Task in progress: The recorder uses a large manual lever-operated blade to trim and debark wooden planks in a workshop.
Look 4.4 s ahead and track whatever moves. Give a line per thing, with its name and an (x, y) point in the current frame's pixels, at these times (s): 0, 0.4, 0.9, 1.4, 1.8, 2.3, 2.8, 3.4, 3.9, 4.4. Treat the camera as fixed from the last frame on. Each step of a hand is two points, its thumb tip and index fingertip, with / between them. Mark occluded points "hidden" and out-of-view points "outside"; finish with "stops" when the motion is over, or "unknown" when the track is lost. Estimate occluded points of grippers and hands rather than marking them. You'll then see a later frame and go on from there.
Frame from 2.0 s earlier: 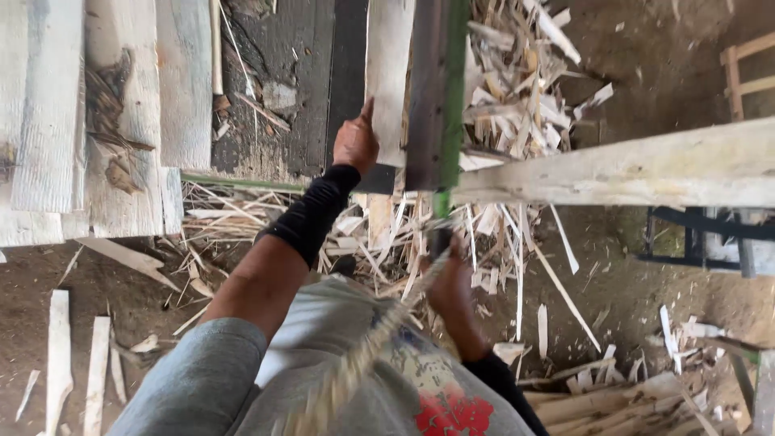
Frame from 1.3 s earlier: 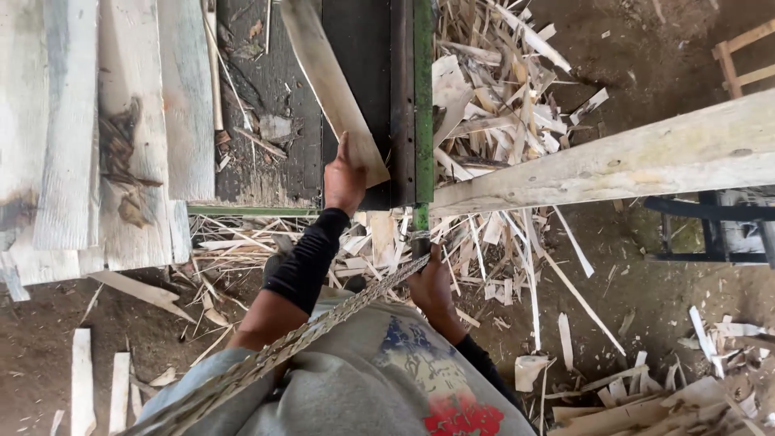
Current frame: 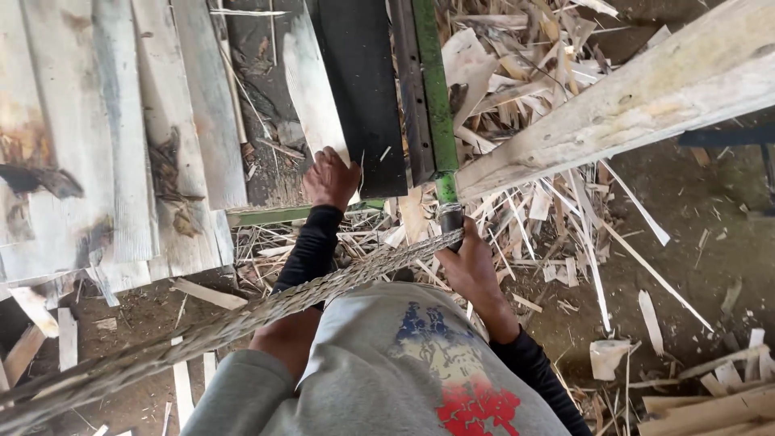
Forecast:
green lever blade with black handle: (426, 103) (428, 100) (410, 136) (394, 140) (386, 137) (386, 128) (395, 104) (390, 99) (380, 88) (386, 98)
short narrow wood veneer strip: (314, 82) (362, 105) (384, 122) (383, 126) (383, 123) (384, 114) (385, 92) (334, 137) (344, 114) (334, 144)
braided rope: (242, 321) (256, 324) (300, 352) (311, 363) (346, 370) (394, 337) (336, 337) (359, 326) (395, 318) (326, 337)
left hand: (351, 161)/(331, 161) (352, 155)/(349, 149) (366, 142)/(366, 113) (366, 139)/(364, 112) (369, 132)/(368, 116) (370, 136)/(369, 116) (386, 137)/(372, 112) (283, 148)/(304, 139) (289, 107)/(301, 103) (302, 155)/(302, 149)
right hand: (443, 251)/(454, 226) (443, 255)/(441, 252) (450, 260)/(456, 223) (442, 257)/(446, 225) (432, 254)/(444, 228) (439, 253)/(450, 223) (442, 259)/(447, 233) (440, 246)/(457, 221) (451, 242)/(467, 215) (449, 261)/(465, 235)

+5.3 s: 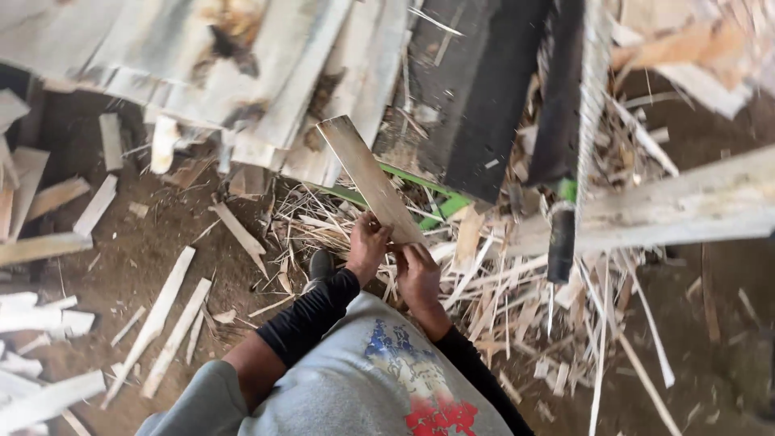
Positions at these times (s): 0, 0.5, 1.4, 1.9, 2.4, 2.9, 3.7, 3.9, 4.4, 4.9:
short narrow wood veneer strip: (371, 182) (174, 132) hidden hidden hidden hidden hidden hidden hidden hidden
veneer sheet with dark and orange stains: (212, 30) (212, 30) (212, 30) (244, 6) (239, 3) outside (224, 4) stops
wide jagged veneer piece with grey stain: hidden hidden hidden hidden hidden hidden (361, 158) (374, 174) (385, 204) (392, 191)
long pale wood veneer strip: hidden hidden hidden hidden hidden hidden (336, 23) (342, 34) (360, 61) (350, 58)
left hand: (389, 225)/(386, 219) (219, 163)/(216, 163) (186, 119)/(152, 109) (205, 118)/(170, 111) (179, 59)/(173, 61) (175, 91)/(182, 90) (295, 145)/(298, 140) (316, 147)/(322, 148) (332, 161)/(335, 156) (328, 145)/(334, 144)
right hand: (396, 252)/(397, 248) (326, 263)/(318, 261) (297, 170)/(306, 156) (291, 172)/(303, 161) (291, 173)/(300, 166) (264, 138)/(278, 125) (381, 240)/(383, 225) (397, 257)/(400, 243) (389, 265)/(399, 264) (377, 263)/(374, 263)

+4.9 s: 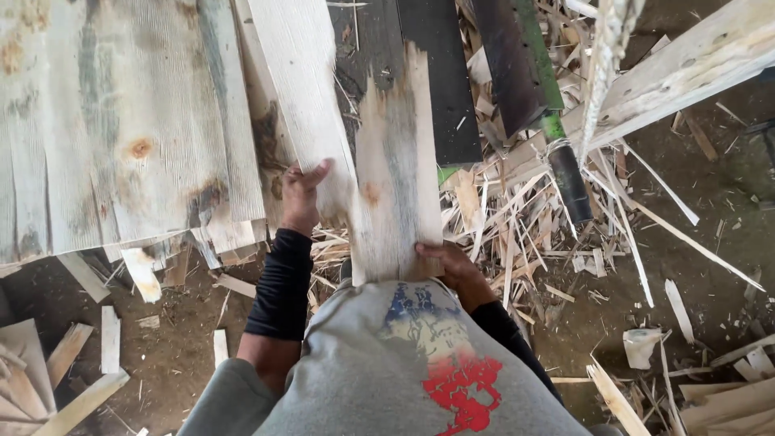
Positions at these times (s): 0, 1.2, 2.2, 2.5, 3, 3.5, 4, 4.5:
green lever blade with black handle: (518, 73) (518, 73) (518, 73) (518, 73) (518, 73) (518, 73) (558, 6) (546, 5)
wide jagged veneer piece with grey stain: (396, 176) (394, 188) (289, 119) stops
long pale wood veneer strip: (303, 73) (123, 95) (332, 17) (375, 25) (433, 31) (439, 46) (448, 56) (452, 58)
braided rope: (605, 67) (605, 67) (605, 67) (605, 67) (605, 67) (605, 67) (584, 104) (601, 88)
left hand: (325, 165)/(328, 161) (109, 78)/(101, 66) (371, 141)/(360, 130) (409, 156)/(396, 139) (461, 155)/(446, 141) (442, 160)/(425, 141) (453, 172)/(432, 147) (453, 159)/(433, 125)
right hand: (419, 247)/(413, 248) (402, 206)/(405, 203) (405, 214)/(393, 204) (451, 220)/(436, 219) (476, 227)/(467, 228) (597, 183)/(561, 176) (542, 198)/(544, 173) (543, 198)/(545, 167)

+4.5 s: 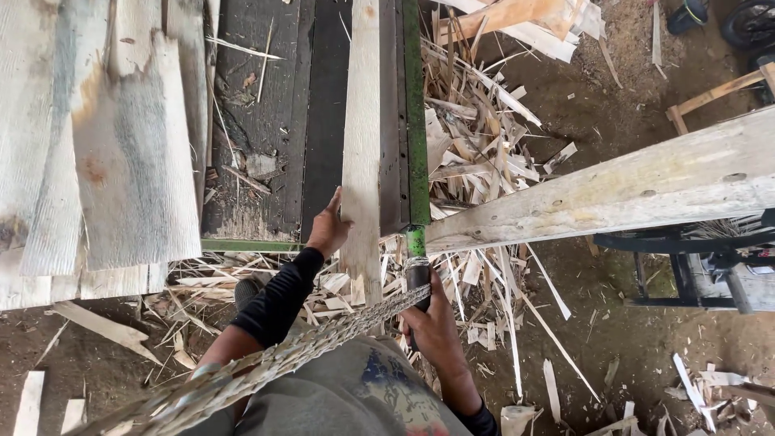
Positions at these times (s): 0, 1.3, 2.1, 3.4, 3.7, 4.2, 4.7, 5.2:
green lever blade with black handle: (407, 121) (405, 148) (403, 155) (405, 162) (404, 162) (405, 167) (409, 172) (396, 165)
long pale wood veneer strip: (362, 121) (362, 136) (362, 144) (363, 153) (362, 153) (362, 155) (362, 165) (359, 153)
braided rope: (272, 363) (270, 365) (273, 361) (331, 334) (320, 336) (323, 328) (362, 301) (311, 323)
left hand: (352, 225)/(335, 186) (351, 204)/(337, 168) (353, 201)/(339, 167) (353, 201)/(338, 166) (354, 192)/(340, 157) (355, 186)/(341, 152) (352, 188)/(337, 154) (349, 190)/(335, 158)
right hand: (405, 308)/(420, 269) (402, 309)/(426, 268) (406, 304)/(427, 261) (408, 301)/(431, 259) (413, 306)/(432, 261) (416, 302)/(432, 258) (411, 293)/(431, 255) (401, 304)/(411, 268)

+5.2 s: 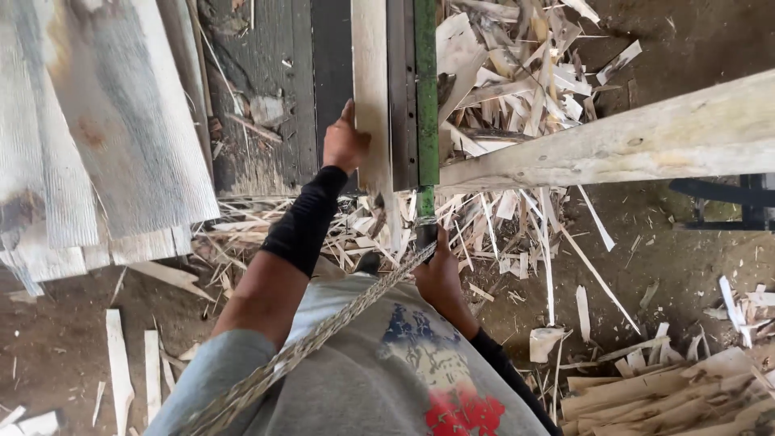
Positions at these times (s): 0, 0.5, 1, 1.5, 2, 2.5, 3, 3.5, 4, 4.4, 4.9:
green lever blade with black handle: (415, 103) (416, 91) (428, 102) (428, 102) (428, 102) (427, 113) (404, 122) (414, 103) (420, 86) stops
long pale wood veneer strip: (371, 85) (354, 80) (350, 78) (272, 61) (168, 92) (181, 118) (184, 104) (163, 69) (252, 73) (263, 69) (225, 105)
braided rope: (312, 342) (328, 365) (332, 382) (332, 382) (332, 382) (351, 371) (276, 358) (283, 381) (276, 381) (306, 377) (339, 369)
left hand: (361, 133)/(343, 94) (344, 149)/(347, 150) (348, 174)/(358, 171) (319, 131)/(316, 129) (302, 117)/(299, 109) (296, 112)/(288, 111) (303, 106)/(305, 106) (299, 121)/(294, 113) (225, 174)/(224, 167) (212, 189)/(202, 181) (150, 155)/(159, 169)
right hand: (423, 262)/(434, 223) (435, 255)/(429, 226) (382, 202)/(377, 202) (443, 233)/(448, 225) (473, 255)/(455, 225) (439, 280)/(446, 237) (412, 271)/(427, 243) (423, 275)/(436, 239) (425, 273)/(425, 258) (430, 278)/(440, 241) (429, 275)/(437, 242)

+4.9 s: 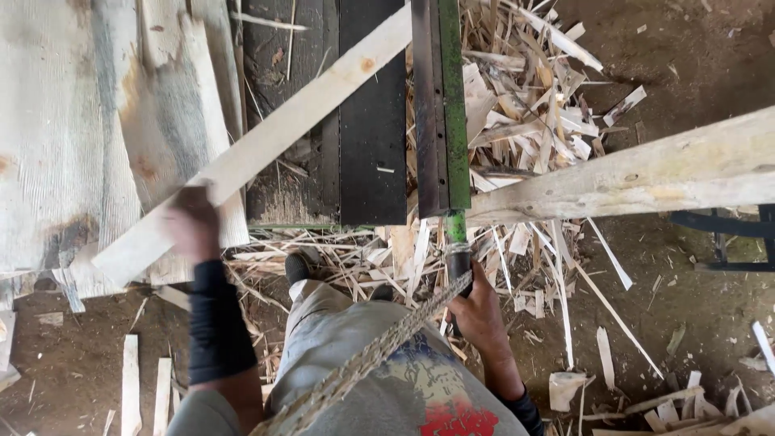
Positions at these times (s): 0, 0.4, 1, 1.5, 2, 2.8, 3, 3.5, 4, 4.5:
green lever blade with black handle: (442, 115) (434, 119) (424, 124) (405, 136) (380, 126) (380, 126) (380, 126) (380, 126) (373, 141) (408, 141)
long pale wood veneer strip: (266, 137) (264, 139) (203, 109) (215, 101) (176, 152) (282, 100) (280, 85) (178, 151) (169, 238) (219, 144)
braided rope: (369, 357) (371, 358) (360, 353) (313, 350) (190, 395) (190, 395) (190, 395) (190, 395) (309, 376) (354, 364)
left hand: (200, 178)/(205, 192) (254, 156)/(264, 154) (140, 121)/(132, 111) (148, 111)/(141, 105) (83, 127)/(91, 123) (271, 91)/(270, 77) (283, 102)/(285, 107) (192, 120)/(180, 82) (262, 194)/(269, 177) (282, 133)/(289, 124)
right hand: (448, 293)/(455, 261) (438, 288)/(457, 263) (449, 287)/(456, 258) (427, 283)/(442, 261) (462, 278)/(436, 259) (411, 287)/(415, 287) (414, 296)/(418, 297) (352, 233)/(367, 202) (480, 284)/(458, 245) (457, 276)/(462, 257)

